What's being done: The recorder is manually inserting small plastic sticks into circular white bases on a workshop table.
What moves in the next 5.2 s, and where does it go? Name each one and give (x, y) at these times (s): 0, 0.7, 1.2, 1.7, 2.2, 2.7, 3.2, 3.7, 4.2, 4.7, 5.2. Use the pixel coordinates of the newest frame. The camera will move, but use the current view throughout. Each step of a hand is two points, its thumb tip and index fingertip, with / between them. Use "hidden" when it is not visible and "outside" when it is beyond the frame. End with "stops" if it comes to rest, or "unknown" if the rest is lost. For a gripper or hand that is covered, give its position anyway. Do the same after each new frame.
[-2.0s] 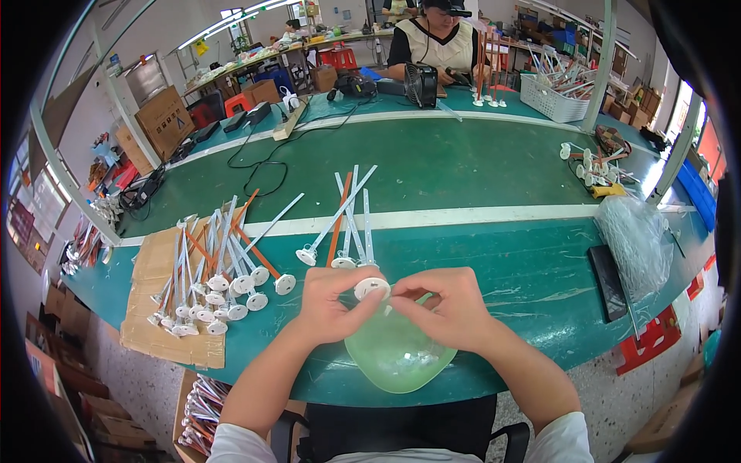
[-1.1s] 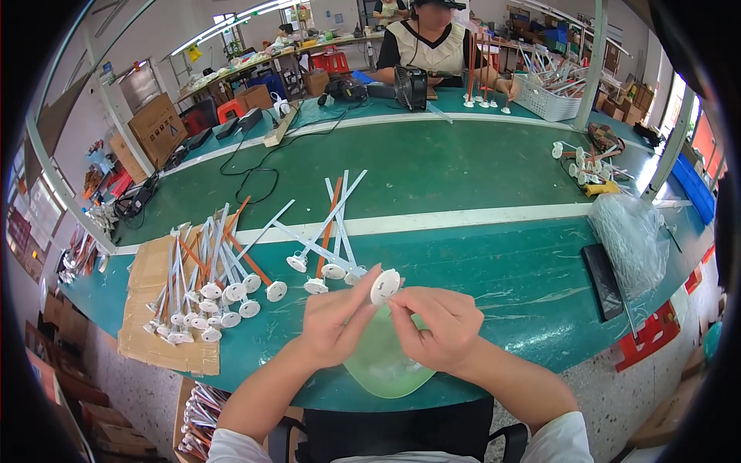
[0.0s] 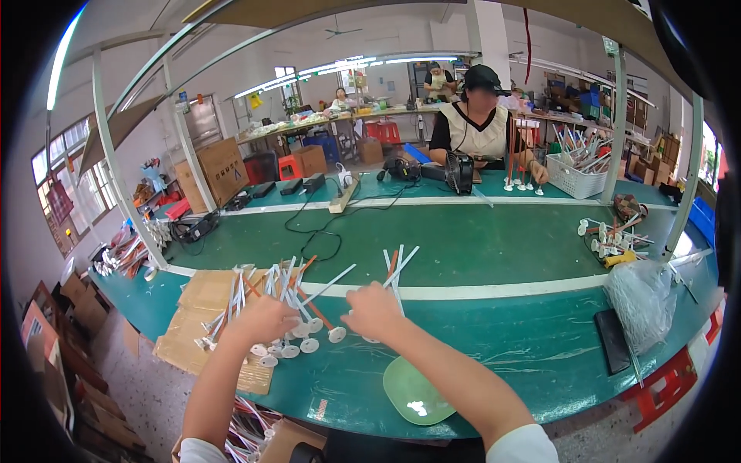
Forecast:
LED stick with round white base: (352, 281) (327, 288) stops
LED stick with round white base: (391, 278) (439, 275) (418, 288) (404, 289) (406, 292) (405, 292) (394, 305) (387, 303) (390, 301) (393, 299) (313, 279)
left hand: (295, 324)/(295, 318) (426, 339)/(438, 297) (428, 342)/(438, 316) (432, 339)/(436, 320) (434, 343)/(439, 325) (433, 343)/(438, 325) (436, 344)/(436, 305) (435, 345)/(436, 307) (436, 346)/(439, 309) (435, 350)/(440, 315) (378, 306)/(373, 300)
right hand: (358, 312)/(360, 309) (437, 325)/(437, 314) (434, 338)/(432, 328) (453, 352)/(451, 348) (448, 376)/(449, 375) (445, 372)/(441, 371) (448, 335)/(451, 332) (442, 339)/(439, 336) (443, 340)/(442, 334) (442, 340)/(439, 338) (427, 319)/(425, 311)

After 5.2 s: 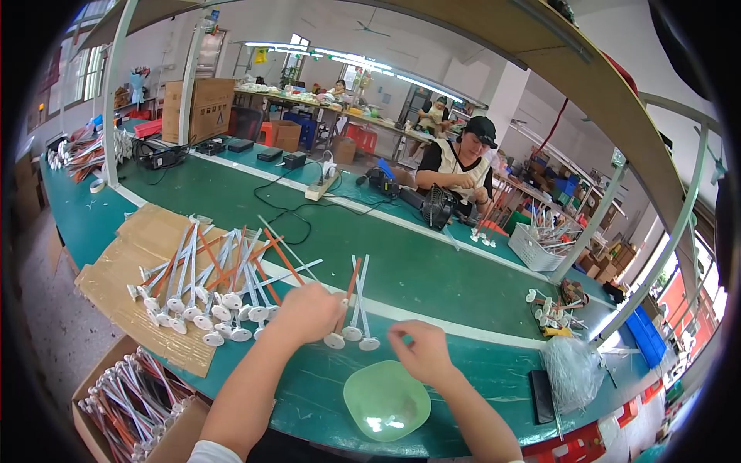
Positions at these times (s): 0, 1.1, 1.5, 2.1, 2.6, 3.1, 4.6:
LED stick with round white base: (303, 266) (310, 296) stops
LED stick with round white base: (346, 303) (398, 305) (401, 316) (390, 306) (394, 308) (393, 306) (389, 321)
left hand: (344, 311)/(339, 303) (339, 323)/(335, 306) (403, 370)/(423, 338) (397, 369)/(415, 352) (395, 368)/(406, 355) (394, 368)/(403, 358) (404, 370)/(418, 341)
right hand: (393, 338)/(392, 329) (412, 353)/(408, 338) (405, 363)/(410, 348) (407, 364)/(416, 359) (412, 371)/(413, 367) (410, 399)/(407, 395) (424, 365)/(429, 362)

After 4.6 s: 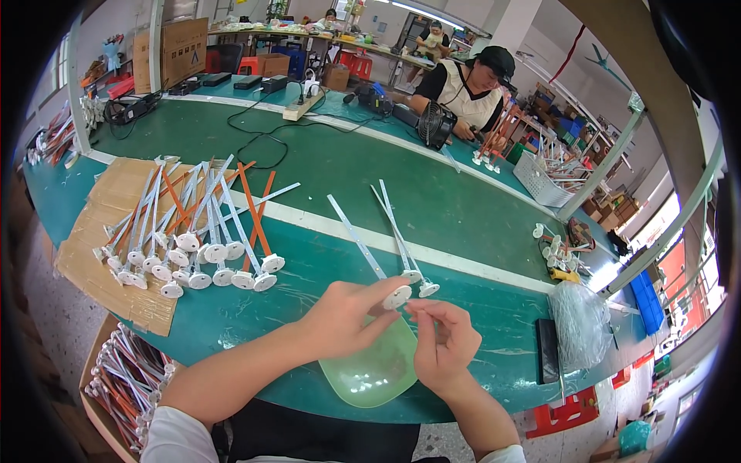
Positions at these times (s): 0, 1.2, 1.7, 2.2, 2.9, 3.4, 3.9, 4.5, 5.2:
LED stick with round white base: (367, 255) (384, 248) (390, 247) (381, 247) (325, 233) (298, 243) stops
LED stick with round white base: (397, 234) (397, 234) (397, 234) (397, 234) (397, 234) (393, 243) (383, 234) (374, 225) (380, 238)
left hand: (390, 316)/(408, 280) (404, 338)/(425, 297) (403, 340)/(427, 300) (401, 335)/(423, 297) (339, 281)/(341, 271) (363, 299)/(367, 268) (380, 314)/(399, 282) (372, 301)/(387, 276) (385, 306)/(405, 270)
right hand: (414, 312)/(420, 309) (408, 334)/(406, 324) (410, 335)/(408, 326) (412, 334)/(404, 327) (422, 280)/(425, 267) (399, 290)/(399, 278) (394, 309)/(394, 297) (392, 336)/(392, 329) (411, 309)/(414, 304)

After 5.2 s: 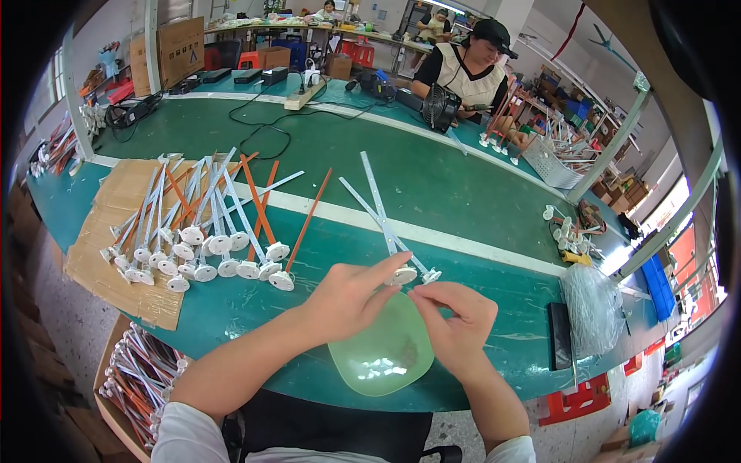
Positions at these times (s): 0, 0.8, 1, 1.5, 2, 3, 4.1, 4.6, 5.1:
LED stick with round white base: (383, 221) (375, 235) (375, 227) (350, 222) (302, 227) stops
LED stick with round white base: (390, 233) (390, 233) (390, 233) (391, 234) (382, 216) (417, 192) (394, 214) (386, 221) (389, 248)
left hand: (392, 291)/(411, 254) (392, 303)/(413, 261) (390, 302)/(411, 267) (370, 278)/(369, 263) (391, 302)/(405, 257) (383, 300)/(427, 271) (388, 295)/(405, 274) (395, 291)/(410, 264) (403, 304)/(424, 276)
right hand: (418, 293)/(421, 288) (407, 302)/(413, 293) (407, 299)/(410, 293) (434, 277)/(428, 264) (418, 287)/(413, 276) (408, 309)/(421, 307) (416, 344)/(411, 336) (411, 310)/(410, 303) (423, 293)/(423, 287)

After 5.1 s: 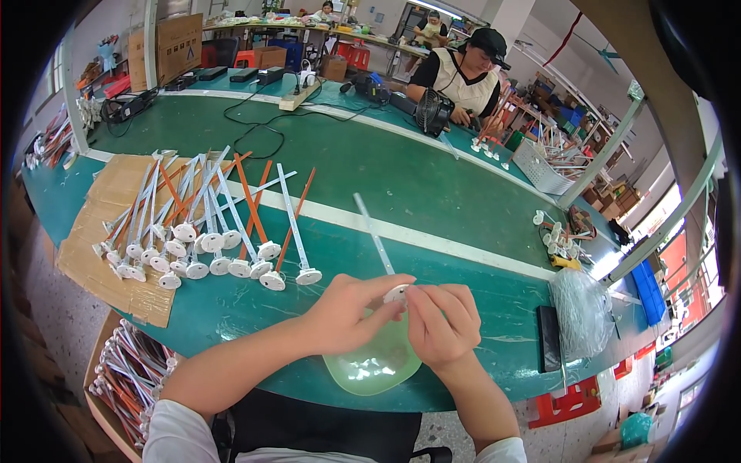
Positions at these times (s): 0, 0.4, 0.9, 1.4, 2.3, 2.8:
LED stick with round white base: (380, 249) (380, 243) (378, 246) (374, 252) (366, 239) (366, 248)
left hand: (393, 305)/(414, 277) (394, 306)/(415, 281) (400, 300)/(417, 278) (394, 309)/(413, 289) (386, 297)/(400, 277) (394, 305)/(410, 258)
right hand: (413, 294)/(413, 287) (411, 296)/(411, 287) (412, 300)/(408, 285) (413, 297)/(414, 289) (398, 347)/(397, 346) (411, 298)/(427, 285)

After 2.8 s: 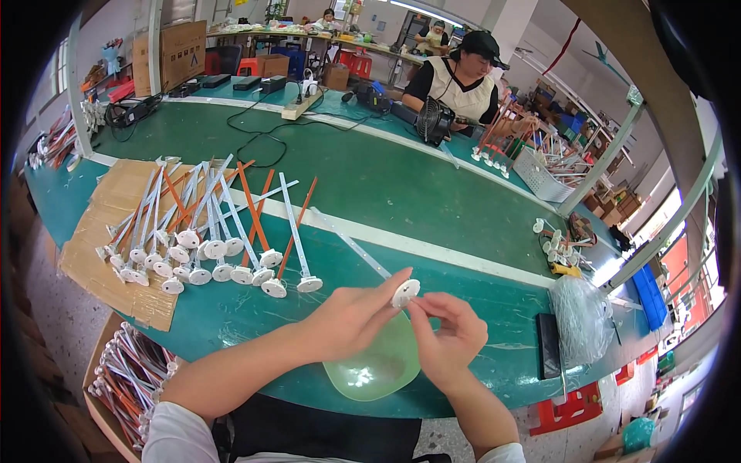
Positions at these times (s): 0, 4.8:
LED stick with round white base: (366, 257) (266, 223)
left hand: (393, 313)/(408, 266) (352, 265)/(333, 267)

